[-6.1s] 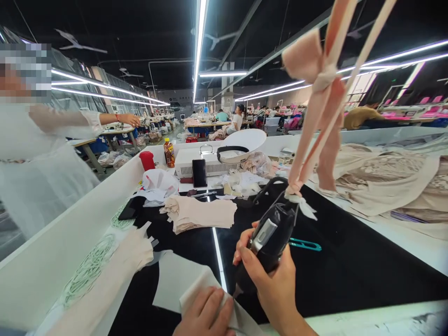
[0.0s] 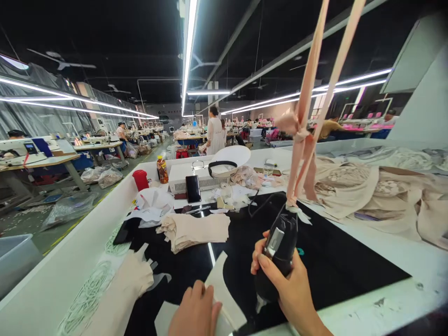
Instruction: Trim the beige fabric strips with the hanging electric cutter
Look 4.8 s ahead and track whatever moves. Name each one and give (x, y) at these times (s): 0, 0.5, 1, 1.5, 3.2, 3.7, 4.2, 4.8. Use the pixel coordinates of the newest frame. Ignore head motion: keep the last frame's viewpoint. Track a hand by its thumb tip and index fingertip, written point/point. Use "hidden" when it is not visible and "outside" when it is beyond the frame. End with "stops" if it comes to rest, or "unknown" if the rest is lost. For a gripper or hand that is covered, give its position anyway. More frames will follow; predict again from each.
black hanging electric cutter: (278, 250) (277, 253) (270, 254) (271, 255) (254, 245) (259, 255) (261, 254) (259, 247)
beige fabric piece: (210, 303) (211, 320) (210, 323) (201, 318) (203, 315) hidden hidden (212, 324)
left hand: (204, 300)/(211, 295) (209, 305)/(221, 298) (208, 313)/(217, 301) (237, 329)/(246, 321) outside/(236, 317) unknown
right hand: (257, 248)/(265, 239) (253, 257)/(263, 244) (245, 258)/(256, 246) (246, 260)/(257, 247) (233, 246)/(242, 237) (240, 256)/(247, 245) (239, 257)/(248, 246) (236, 252)/(246, 241)

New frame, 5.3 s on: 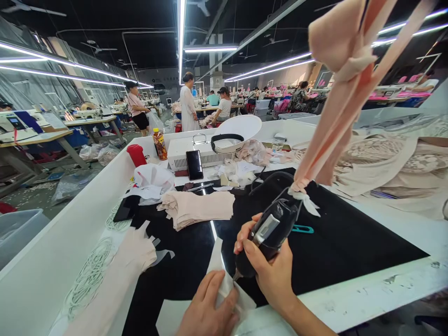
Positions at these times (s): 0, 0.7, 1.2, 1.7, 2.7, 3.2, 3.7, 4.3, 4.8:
black hanging electric cutter: (270, 231) (270, 235) (270, 236) (271, 237) (264, 230) (259, 226) (254, 227) (258, 234) (259, 230)
beige fabric piece: (216, 294) (234, 298) (235, 306) (237, 307) (238, 308) (237, 307) (234, 306) stops
left hand: (234, 307)/(233, 288) (232, 312)/(237, 297) (220, 286)/(228, 284) (226, 301)/(232, 285) (228, 305)/(231, 287) (226, 304)/(231, 287) (216, 290)/(221, 277) (211, 289)/(219, 280) (212, 300)/(221, 285)
right hand: (241, 235)/(253, 222) (243, 239)/(253, 225) (242, 241)/(255, 227) (242, 241)/(256, 227) (236, 234)/(249, 222) (230, 230)/(244, 218) (226, 232)/(240, 220) (227, 237)/(242, 225) (228, 236)/(241, 223)

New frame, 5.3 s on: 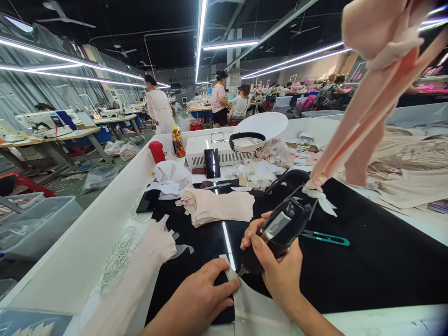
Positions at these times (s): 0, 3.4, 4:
black hanging electric cutter: (279, 230) (292, 197) (292, 197)
beige fabric piece: (252, 310) (210, 238) (220, 204)
left hand: (227, 301)/(240, 285) (203, 216)/(206, 225) (202, 189)/(199, 195)
right hand: (250, 230)/(263, 221) (211, 234)/(210, 231) (237, 194)/(234, 191)

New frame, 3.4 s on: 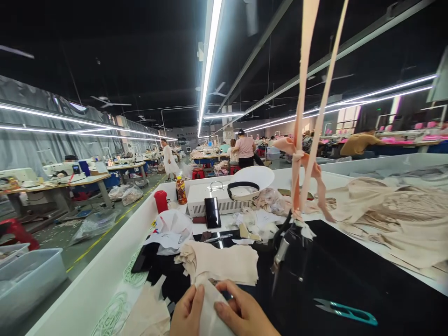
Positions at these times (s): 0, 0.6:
beige fabric piece: (211, 308) (222, 261)
left hand: (204, 277)/(208, 290) (203, 241)/(200, 249)
right hand: (212, 302)/(212, 299) (239, 249)/(236, 245)

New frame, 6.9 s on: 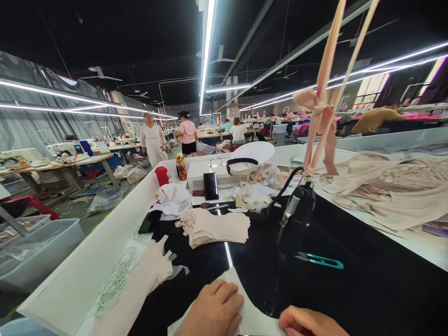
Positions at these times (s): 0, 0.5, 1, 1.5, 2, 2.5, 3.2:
black hanging electric cutter: (295, 215) (295, 215) (277, 211) (260, 216) (257, 215) stops
beige fabric piece: (242, 313) (230, 308) (219, 304) (238, 303) hidden hidden (239, 302)

